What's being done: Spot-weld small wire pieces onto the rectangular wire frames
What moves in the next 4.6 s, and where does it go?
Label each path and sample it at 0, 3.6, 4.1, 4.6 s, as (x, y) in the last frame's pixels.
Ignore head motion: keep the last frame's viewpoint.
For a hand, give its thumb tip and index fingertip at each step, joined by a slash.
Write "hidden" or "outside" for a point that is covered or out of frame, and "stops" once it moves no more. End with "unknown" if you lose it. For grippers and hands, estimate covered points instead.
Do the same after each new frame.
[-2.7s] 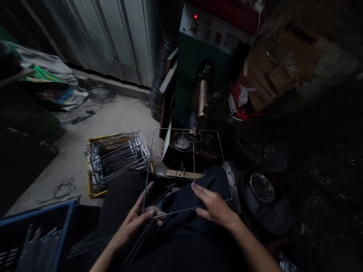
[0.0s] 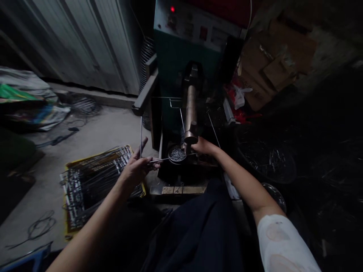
right hand: (187, 144)/(188, 146) (270, 182)/(269, 181) (233, 173)/(233, 173) (213, 179)/(214, 182)

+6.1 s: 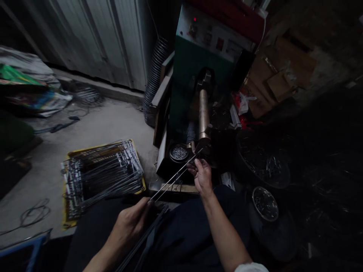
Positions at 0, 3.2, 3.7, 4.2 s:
rectangular wire frame: (175, 178) hidden (198, 163) (203, 155)
right hand: (195, 159)/(197, 160) (222, 177)/(221, 177) (194, 169)/(195, 172) (195, 168)/(197, 170)

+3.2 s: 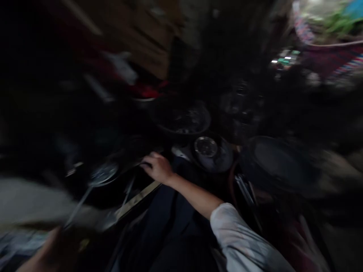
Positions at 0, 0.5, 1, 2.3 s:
rectangular wire frame: hidden (89, 180) (86, 166) (69, 167)
right hand: (142, 166)/(142, 165) (77, 196)/(92, 193) (70, 196)/(86, 192) (57, 185)/(71, 184)

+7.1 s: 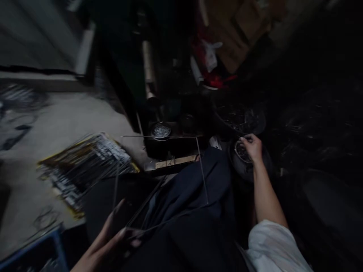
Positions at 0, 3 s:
right hand: (239, 138)/(241, 138) (228, 168)/(225, 167)

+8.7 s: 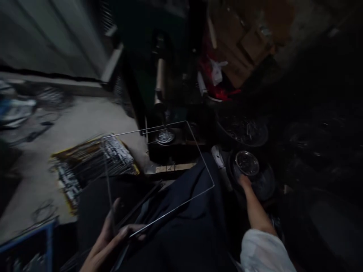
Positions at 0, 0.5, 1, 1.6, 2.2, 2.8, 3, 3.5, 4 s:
rectangular wire frame: hidden (156, 173) (160, 166) (164, 160) (161, 157) (160, 153) (160, 153) (158, 153) (156, 123)
small U-shaped wire piece: hidden (152, 137) (156, 130) (161, 127) (159, 123) (158, 122) (160, 123) (160, 122) (153, 98)
straight wire rod: hidden (220, 160) (167, 163) (172, 160) (171, 156) (170, 155) (171, 156) (170, 155) (164, 130)
right hand: (236, 177)/(237, 177) (231, 183)/(228, 178) (181, 199)/(167, 182) (183, 195)/(170, 177) (181, 190)/(170, 171) (180, 187)/(169, 169) (181, 188)/(169, 170) (180, 187)/(168, 169) (171, 153)/(166, 137)

